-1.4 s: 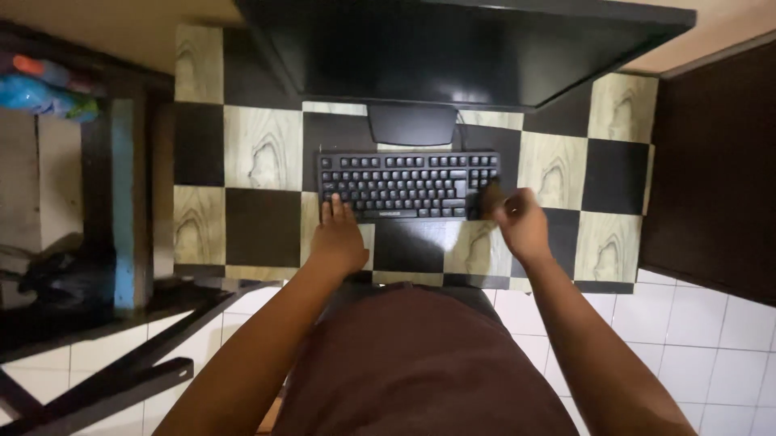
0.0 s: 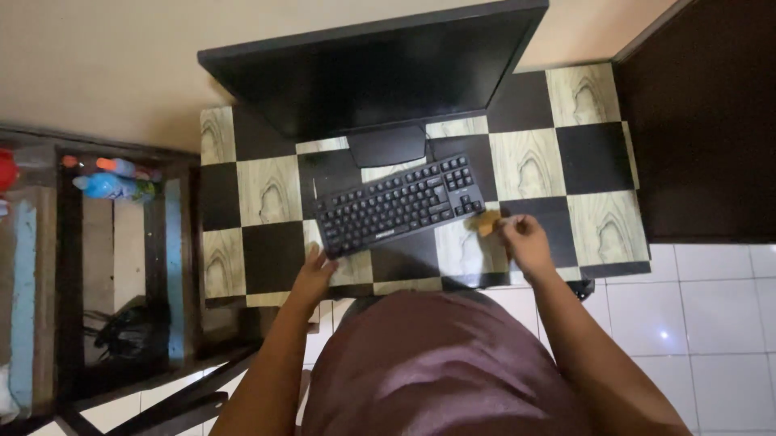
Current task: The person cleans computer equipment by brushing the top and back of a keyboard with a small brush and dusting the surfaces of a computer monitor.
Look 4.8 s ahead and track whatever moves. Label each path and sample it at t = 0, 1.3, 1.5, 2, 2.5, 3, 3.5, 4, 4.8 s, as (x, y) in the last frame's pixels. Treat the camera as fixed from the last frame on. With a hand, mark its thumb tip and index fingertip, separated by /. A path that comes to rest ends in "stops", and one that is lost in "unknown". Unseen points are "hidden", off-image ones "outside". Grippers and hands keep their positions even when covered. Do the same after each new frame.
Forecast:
small brush with tan bristles: (491, 223) (465, 224) (479, 207) (450, 217) (458, 203) (437, 196) (423, 200) (411, 211) (490, 209)
left hand: (335, 263)/(318, 246) (324, 261)/(327, 247) (330, 256)/(332, 247) (328, 236)/(337, 235) (321, 233)/(327, 227) (296, 248)/(300, 237) (302, 251)/(305, 240) (307, 254)/(309, 242) (306, 256)/(310, 246)
right hand: (504, 225)/(506, 224) (457, 234)/(466, 230) (473, 215)/(481, 217) (454, 226)/(461, 223) (458, 211)/(467, 204) (431, 204)/(439, 198) (426, 206)/(431, 197) (415, 208)/(421, 204) (490, 213)/(500, 210)

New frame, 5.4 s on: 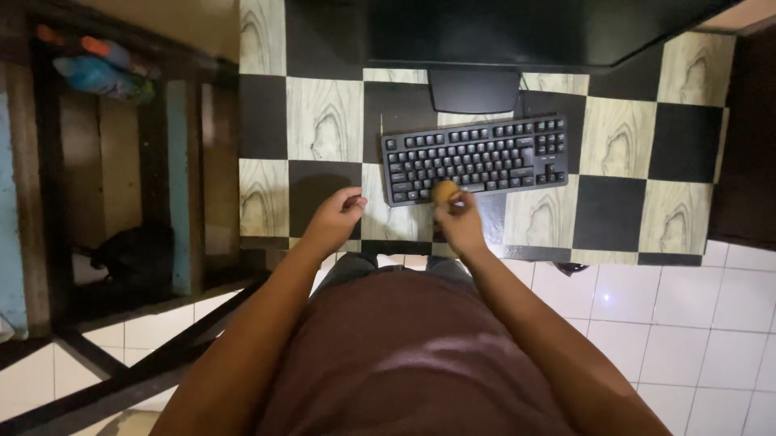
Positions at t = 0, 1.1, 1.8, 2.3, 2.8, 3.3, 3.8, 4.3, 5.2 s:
small brush with tan bristles: (449, 195) (519, 182) (397, 196) (519, 180) (496, 172) (477, 183) (495, 169) (547, 133) (555, 149)
left hand: (364, 204)/(362, 194) (354, 206)/(351, 196) (351, 200)/(350, 190) (364, 199)/(365, 189) (370, 200)/(369, 187) (367, 202)/(367, 190) (366, 201)/(362, 190) (351, 218)/(343, 182) (360, 225)/(354, 191)
right hand: (437, 211)/(451, 199) (526, 176)/(537, 180) (399, 197)/(402, 193) (521, 178)/(534, 179) (499, 172)/(503, 171) (480, 197)/(482, 185) (497, 172)/(500, 164) (554, 140)/(554, 141) (562, 141)/(570, 147)

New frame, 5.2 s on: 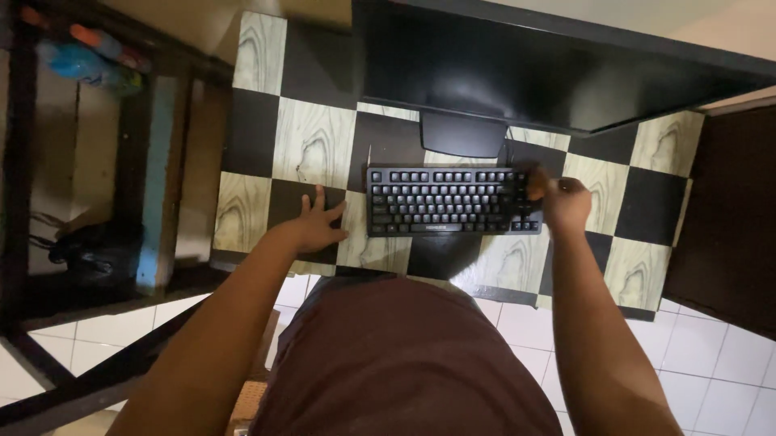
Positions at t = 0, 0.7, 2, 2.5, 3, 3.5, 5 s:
small brush with tan bristles: (541, 184) (410, 179) (437, 190) (468, 200) (490, 199) (484, 192) (482, 198)
right hand: (548, 178)/(554, 184) (402, 174)/(407, 170) (449, 202)/(451, 187) (476, 218)/(481, 207) (493, 201)/(497, 202) (494, 193)/(495, 191) (499, 193)/(494, 198)

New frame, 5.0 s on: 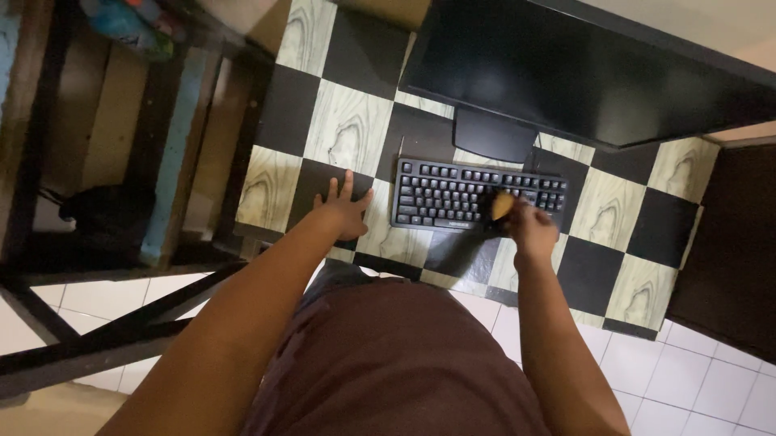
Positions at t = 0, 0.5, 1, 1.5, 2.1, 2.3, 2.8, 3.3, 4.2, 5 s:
small brush with tan bristles: (506, 206) (462, 195) (433, 203) (432, 242) hidden hidden hidden hidden hidden hidden
right hand: (523, 203)/(517, 208) (480, 203)/(474, 201) (444, 209)/(441, 208) (426, 241)/(440, 236) (437, 234)/(428, 195) (436, 232)/(427, 196) (435, 228)/(426, 199) (437, 238)/(423, 200) (438, 233)/(423, 197) (439, 228)/(428, 196)

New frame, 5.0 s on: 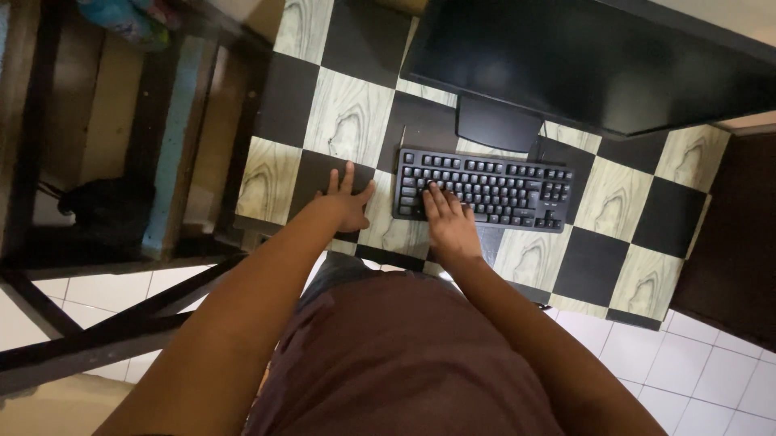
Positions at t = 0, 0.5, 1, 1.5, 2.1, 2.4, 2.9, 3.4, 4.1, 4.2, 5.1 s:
small brush with tan bristles: hidden hidden (468, 216) (465, 202) (430, 173) (431, 206) (493, 210) (503, 206) (460, 215) (476, 205) (554, 228)
right hand: (439, 221)/(428, 189) (436, 229)/(428, 192) (483, 203)/(485, 189) (467, 210)/(468, 199) (430, 177)/(436, 167) (442, 216)/(441, 204) (503, 225)/(495, 222) (513, 220)/(499, 220) (471, 230)/(463, 232) (485, 221)/(475, 219) (551, 232)/(562, 233)

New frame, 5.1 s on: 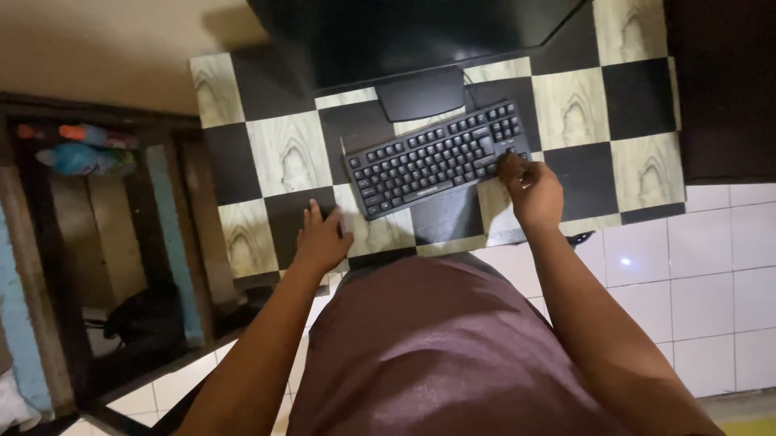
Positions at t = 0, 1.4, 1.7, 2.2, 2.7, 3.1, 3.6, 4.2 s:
small brush with tan bristles: (513, 171) (462, 176) (470, 166) (456, 168) (418, 188) (399, 178) (456, 187) (500, 176)
left hand: (350, 236)/(336, 206) (342, 199)/(347, 192) (339, 205)/(341, 199) (291, 248)/(299, 237) (288, 254)/(295, 244) (287, 251)/(293, 242) (289, 246)/(295, 243) (305, 231)/(309, 231)
right hand: (511, 175)/(523, 172) (468, 177)/(470, 168) (472, 169)/(480, 163) (459, 167)/(465, 160) (423, 182)/(427, 178) (402, 181)/(404, 171) (461, 185)/(465, 176) (501, 182)/(508, 178)

